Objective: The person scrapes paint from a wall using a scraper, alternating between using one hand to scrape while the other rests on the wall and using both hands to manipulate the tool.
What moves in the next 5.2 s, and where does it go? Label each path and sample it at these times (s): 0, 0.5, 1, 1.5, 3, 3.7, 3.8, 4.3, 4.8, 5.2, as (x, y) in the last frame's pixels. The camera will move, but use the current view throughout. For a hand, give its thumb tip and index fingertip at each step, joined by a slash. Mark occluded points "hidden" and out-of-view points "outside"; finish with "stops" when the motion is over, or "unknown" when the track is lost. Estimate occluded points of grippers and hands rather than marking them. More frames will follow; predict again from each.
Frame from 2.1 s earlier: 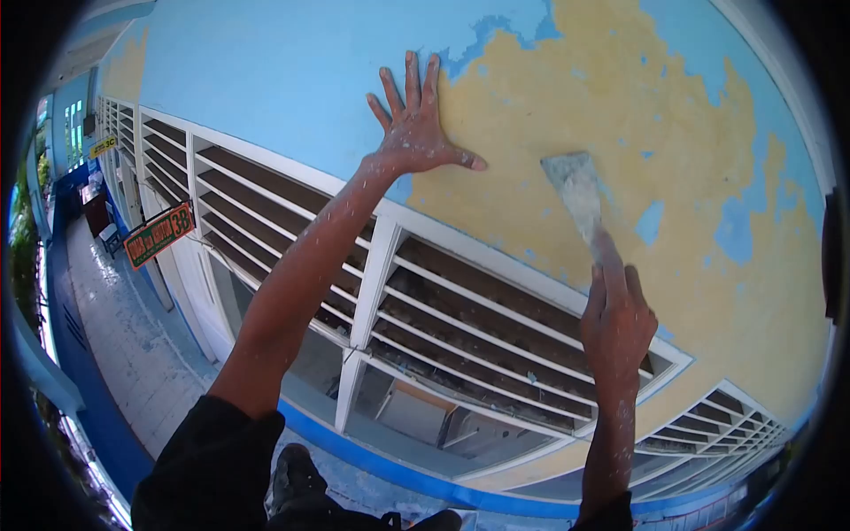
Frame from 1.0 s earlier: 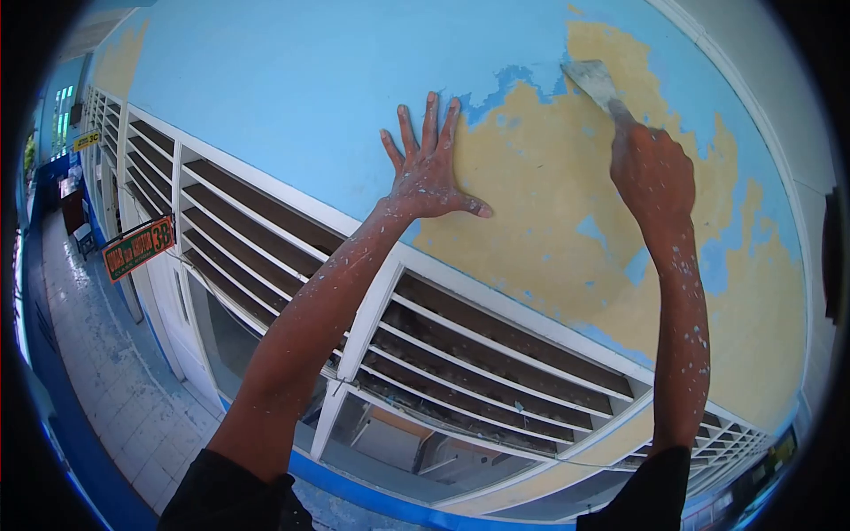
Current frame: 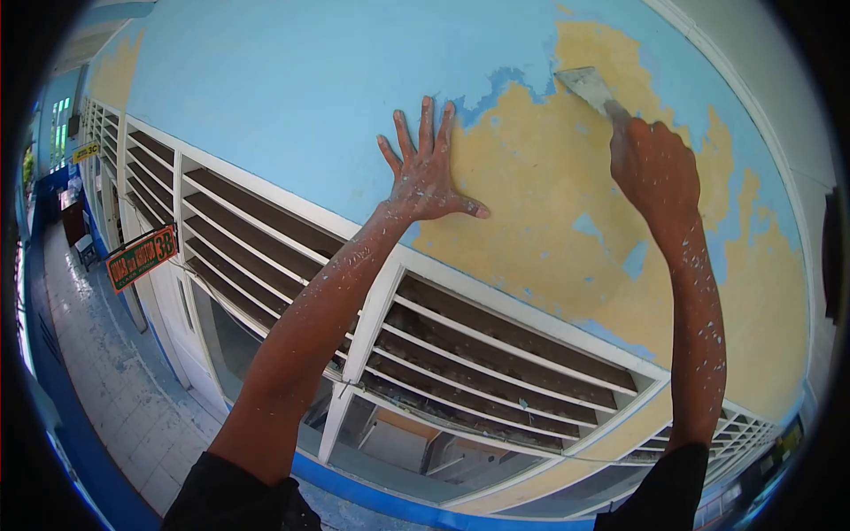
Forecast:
metal paint scraper: (590, 88) (586, 69) (575, 36) (573, 81) (566, 46) (567, 119) (558, 88) (564, 81) (555, 72) (547, 63)
right hand: (623, 134)/(622, 120) (619, 110)/(619, 97) (607, 71)/(608, 63) (604, 123)/(601, 102) (598, 86)/(600, 73) (600, 181)/(597, 148) (588, 144)/(583, 111) (594, 124)/(595, 117) (590, 121)/(584, 95) (583, 114)/(576, 84)

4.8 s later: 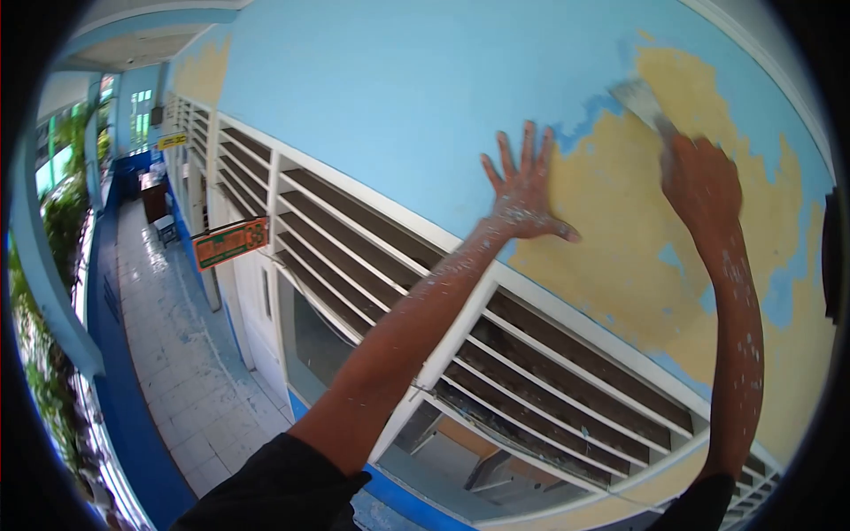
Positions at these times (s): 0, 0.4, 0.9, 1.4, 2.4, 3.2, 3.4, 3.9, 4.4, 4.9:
metal paint scraper: (643, 104) (635, 95) (644, 133) (643, 117) (651, 59) (765, 170) (767, 184) (770, 189) (780, 171) (781, 226)
right hand: (674, 154)/(669, 127) (668, 145)/(661, 115) (681, 187)/(679, 170) (676, 166)/(676, 151) (679, 97)/(682, 90) (771, 217)/(775, 206) (775, 232)/(778, 223) (777, 232)/(782, 236) (785, 213)/(788, 212) (784, 275)/(787, 268)

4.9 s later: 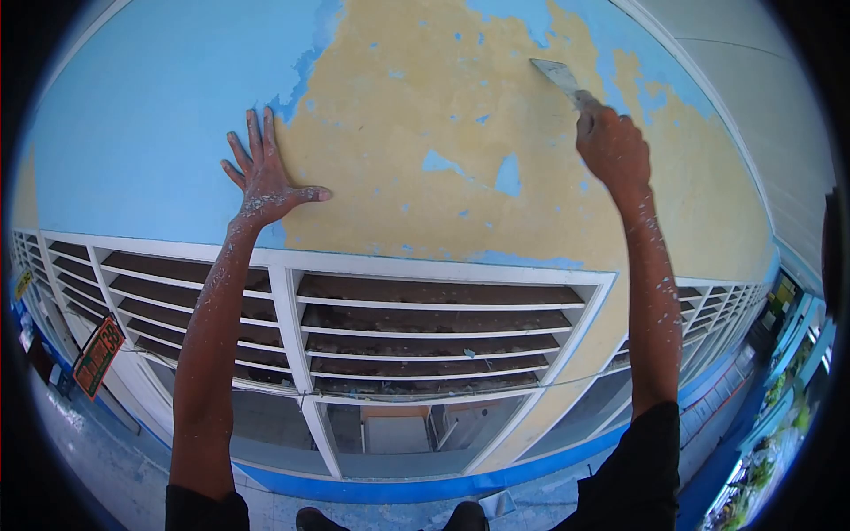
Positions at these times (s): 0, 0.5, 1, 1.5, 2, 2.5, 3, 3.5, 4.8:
metal paint scraper: (562, 78) (564, 75) (555, 49) (554, 29) (572, 46) (575, 46) (586, 65) (592, 65) (594, 42)
right hand: (586, 121)/(589, 114) (587, 116)/(587, 99) (575, 94)/(574, 76) (584, 81)/(579, 49) (597, 91)/(594, 65) (595, 91)/(594, 70) (608, 112)/(607, 88) (608, 105)/(607, 84) (609, 87)/(609, 68)

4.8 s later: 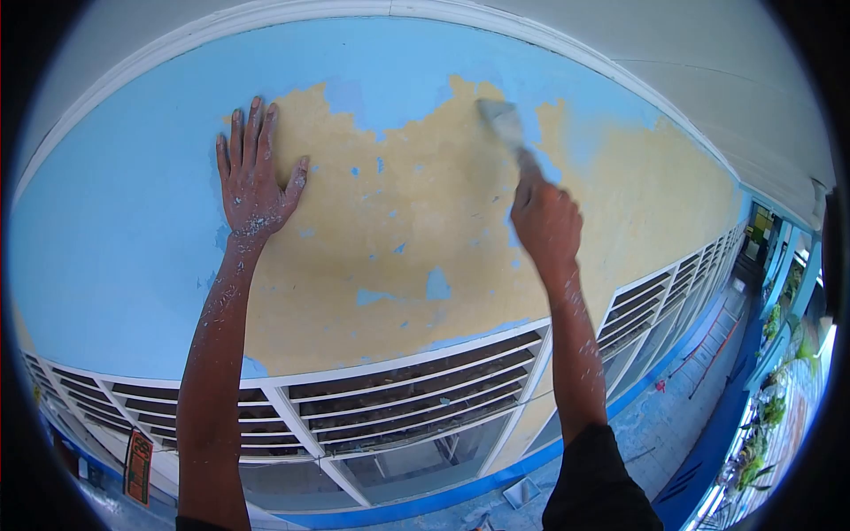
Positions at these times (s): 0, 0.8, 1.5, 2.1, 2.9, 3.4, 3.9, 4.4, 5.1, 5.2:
metal paint scraper: (506, 126) (509, 92) (476, 145) (521, 117) (399, 168) (374, 200) (328, 205) (233, 216) (232, 282) (217, 281)
right hand: (525, 185)/(526, 156) (528, 141)/(532, 120) (490, 213)/(496, 169) (534, 172)/(536, 146) (445, 241)/(427, 192) (426, 263)/(403, 223) (388, 263)/(356, 221) (299, 257)/(261, 225) (291, 307)/(254, 287) (276, 306)/(241, 286)

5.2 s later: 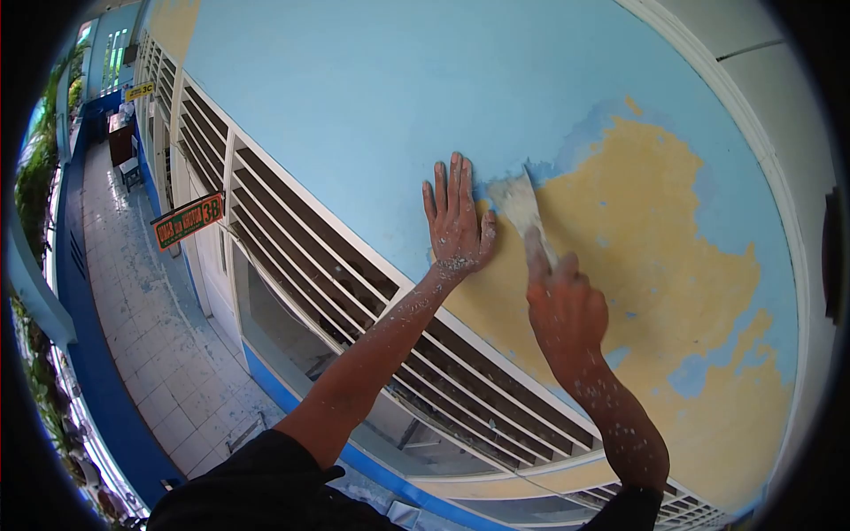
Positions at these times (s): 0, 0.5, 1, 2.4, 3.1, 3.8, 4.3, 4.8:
metal paint scraper: (519, 207) (520, 161) (502, 199) (554, 219) (570, 163) (506, 154) (536, 187) (518, 183)
left hand: (492, 208)/(463, 163) (488, 206)/(448, 162) (463, 205)/(429, 169) (479, 207)/(453, 165) (484, 210)/(451, 166) (504, 206)/(486, 152) (520, 224)/(523, 174) (505, 218)/(504, 171)
right hand: (550, 278)/(540, 235) (556, 240)/(545, 197) (540, 274)/(524, 228) (583, 299)/(573, 247) (595, 248)/(593, 194) (694, 175)/(726, 166) (700, 185)/(729, 164) (700, 186)/(729, 167)

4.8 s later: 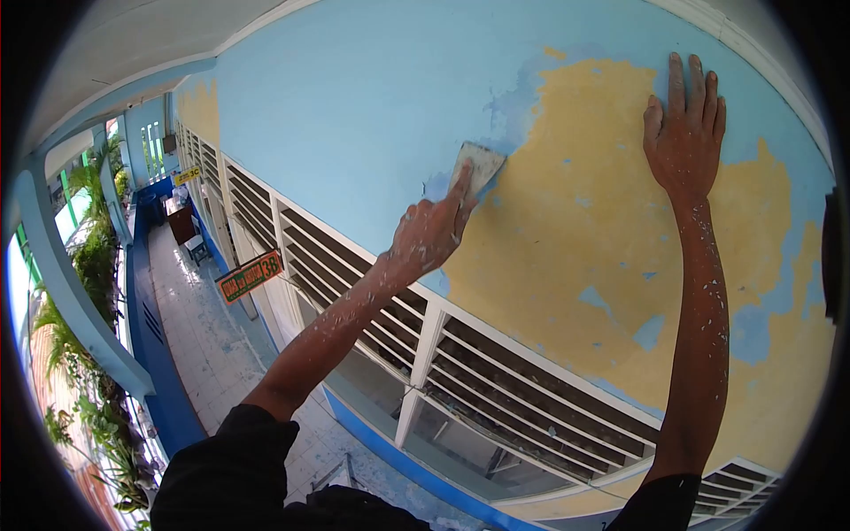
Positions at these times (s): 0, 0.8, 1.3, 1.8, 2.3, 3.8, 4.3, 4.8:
metal paint scraper: (475, 171) (492, 142) (488, 137) (521, 107) (531, 41) (563, 72) (544, 69) (554, 68)
left hand: (471, 206)/(462, 165) (487, 169)/(481, 132) (486, 164)/(480, 125) (514, 131)/(506, 92) (530, 65)/(516, 43) (561, 97)/(548, 64) (540, 92)/(529, 63) (549, 97)/(538, 64)
right hand: (661, 97)/(675, 58) (664, 102)/(677, 59) (666, 104)/(678, 59) (666, 107)/(677, 60) (665, 109)/(676, 61) (666, 113)/(677, 64) (668, 115)/(679, 65) unknown

